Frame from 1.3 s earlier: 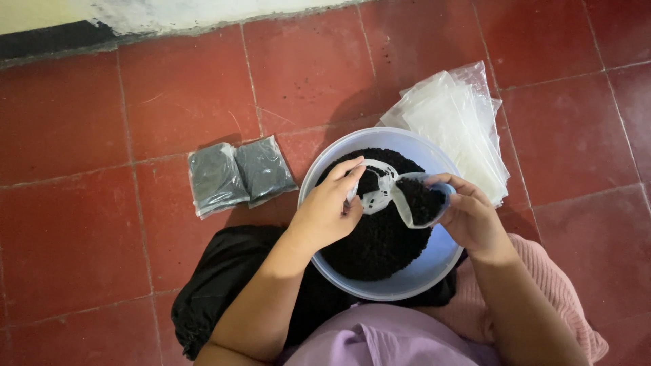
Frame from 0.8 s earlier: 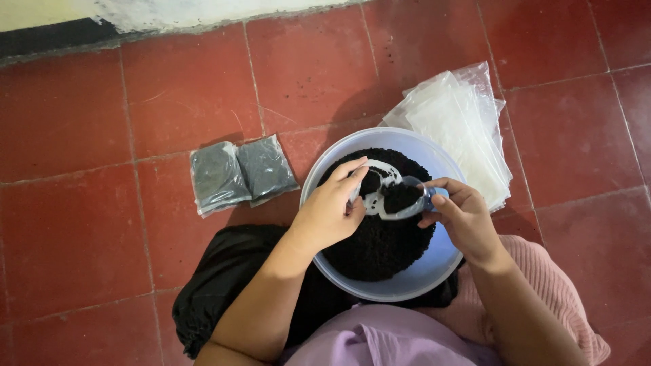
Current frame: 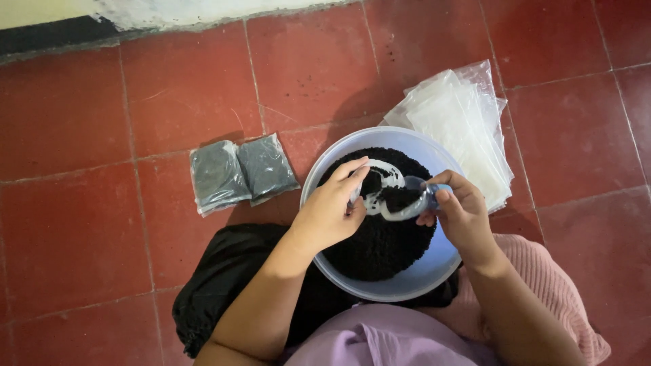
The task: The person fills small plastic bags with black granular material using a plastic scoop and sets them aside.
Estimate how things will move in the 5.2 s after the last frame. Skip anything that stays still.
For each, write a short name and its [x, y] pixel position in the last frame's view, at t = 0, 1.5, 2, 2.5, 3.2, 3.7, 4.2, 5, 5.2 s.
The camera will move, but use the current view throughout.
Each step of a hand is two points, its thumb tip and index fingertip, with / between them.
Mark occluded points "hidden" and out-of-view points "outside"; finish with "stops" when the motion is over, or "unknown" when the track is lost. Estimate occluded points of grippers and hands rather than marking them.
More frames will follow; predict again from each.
right hand: [440, 189]/[425, 187] [428, 199]/[425, 179] [422, 203]/[420, 182] [427, 194]/[426, 175] [428, 198]/[424, 177] [432, 194]/[425, 175] [434, 190]/[422, 175] [438, 182]/[418, 174] [435, 183]/[417, 174]

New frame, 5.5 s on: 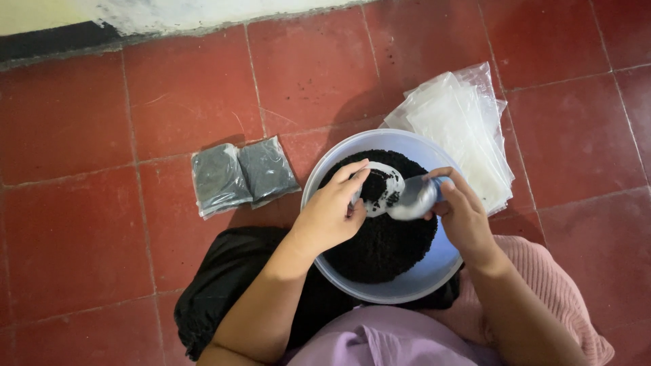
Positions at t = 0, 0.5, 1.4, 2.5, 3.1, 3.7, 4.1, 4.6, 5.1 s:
clear cut-bottle scoop with blue cap: [417, 197] [420, 197] [393, 241] [420, 199] [409, 199] [409, 198] [408, 196] [413, 193] [415, 194]
right hand: [448, 179]/[427, 176] [427, 217]/[434, 198] [394, 245]/[390, 236] [459, 185]/[437, 179] [435, 201]/[425, 182] [432, 197]/[427, 180] [430, 200]/[424, 180] [434, 196]/[428, 180] [435, 196]/[429, 180]

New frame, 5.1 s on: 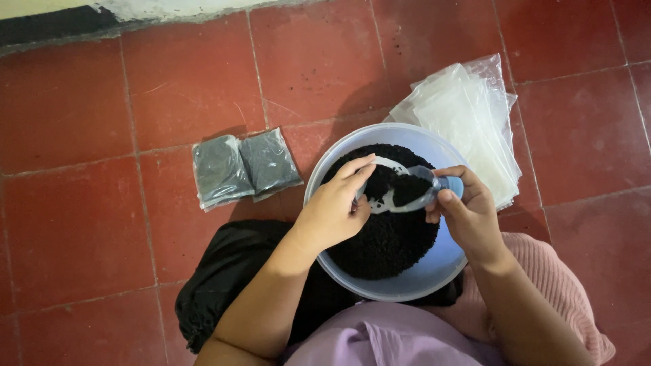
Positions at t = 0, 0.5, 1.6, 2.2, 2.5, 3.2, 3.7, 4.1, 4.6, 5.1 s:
clear cut-bottle scoop with blue cap: [422, 189] [422, 191] [413, 226] [413, 226] [413, 226] [413, 222] [436, 240] [435, 217] [429, 219] [425, 212]
small translucent plastic bag: [378, 183] [378, 183] [382, 186] [397, 195] stops
left hand: [363, 201]/[376, 165] [362, 201]/[375, 164] [369, 195]/[381, 165] [375, 201]/[393, 187] [379, 198]/[382, 171] [373, 194]/[389, 182] [385, 206]/[390, 171] [380, 207]/[392, 171] stops
right hand: [442, 191]/[436, 174] [443, 192]/[436, 175] [400, 186]/[403, 171] [426, 183]/[432, 171] [427, 181]/[411, 166] [432, 228]/[427, 217] [458, 259]/[436, 226] [446, 237]/[441, 195] [445, 227]/[431, 197] [446, 216]/[433, 186]

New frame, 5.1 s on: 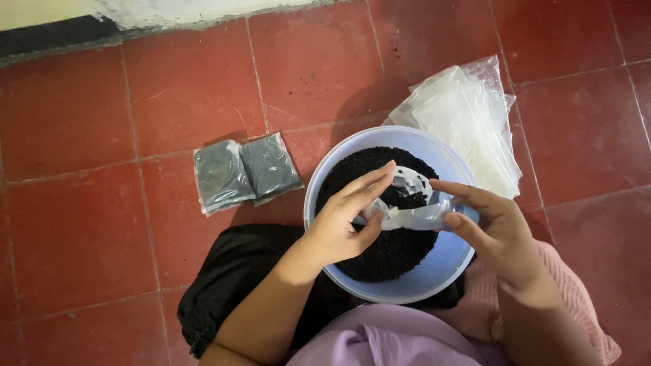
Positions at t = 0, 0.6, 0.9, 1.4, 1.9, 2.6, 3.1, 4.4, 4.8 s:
clear cut-bottle scoop with blue cap: [424, 212] [428, 206] [436, 198] [428, 203] [428, 186] [404, 240] [436, 228] [433, 213] [433, 211]
left hand: [378, 210]/[394, 173] [376, 210]/[394, 174] [379, 211]/[391, 173] [371, 199]/[381, 163] [372, 200]/[384, 164] [373, 201]/[385, 165] [377, 203]/[384, 166] [386, 214]/[395, 174] [385, 215]/[395, 173]
right hand: [446, 216]/[433, 187] [452, 196]/[430, 195] [471, 187]/[444, 191] [443, 220]/[430, 184] [419, 199]/[437, 168] [411, 252]/[395, 235] [460, 227]/[433, 213] [448, 228]/[438, 185] [446, 227]/[438, 184]

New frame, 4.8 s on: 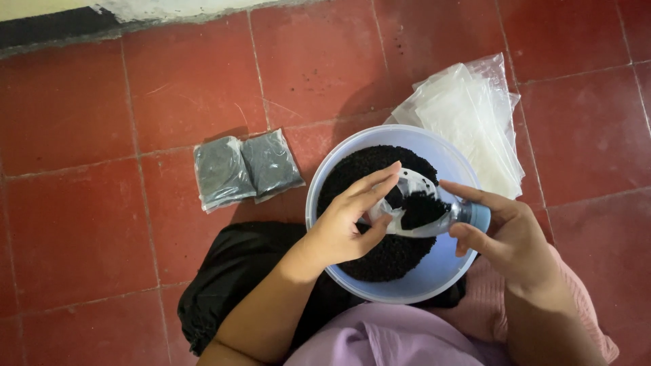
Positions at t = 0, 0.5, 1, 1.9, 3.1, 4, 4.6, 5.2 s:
clear cut-bottle scoop with blue cap: [437, 213] [438, 218] [438, 219] [430, 211] [458, 231] [445, 220] stops
left hand: [388, 216]/[400, 175] [388, 216]/[398, 176] [388, 215]/[397, 175] [377, 201]/[386, 164] [386, 211]/[394, 174] [397, 219]/[399, 178] stops
right hand: [450, 230]/[442, 186] [454, 231]/[443, 189] [452, 231]/[442, 192] [433, 222]/[434, 194] [495, 223]/[458, 204] [465, 219]/[452, 195] [473, 213]/[455, 191] [465, 213]/[450, 193]

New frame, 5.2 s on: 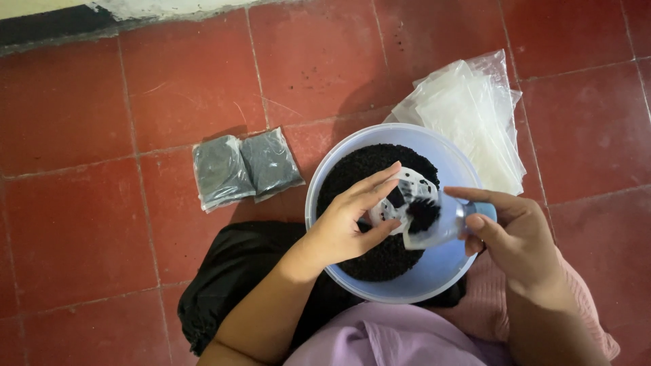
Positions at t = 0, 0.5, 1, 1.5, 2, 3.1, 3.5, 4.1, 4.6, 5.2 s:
clear cut-bottle scoop with blue cap: [445, 219] [457, 218] [427, 257] [427, 257] [427, 257] [427, 257] [427, 257] [427, 257] hidden hidden
small translucent plastic bag: [399, 197] [399, 200] [395, 184] [404, 197] [405, 198] [407, 224] [418, 246] [414, 273] [419, 258] [425, 274]
left hand: [395, 220]/[400, 180] [394, 218]/[395, 175] [371, 189]/[365, 150] [394, 202]/[393, 151] [399, 199]/[428, 146] [364, 207]/[395, 173] [388, 237]/[393, 203] [377, 302]/[413, 313] [404, 283]/[370, 293] [382, 299]/[367, 279]
right hand: [465, 215]/[450, 194] [484, 220]/[456, 192] [428, 179]/[414, 161] [444, 187]/[443, 178] [423, 196]/[412, 178] [454, 216]/[453, 197] [466, 234]/[473, 224] [488, 307]/[502, 335] [459, 299]/[501, 289] [446, 296]/[407, 253]

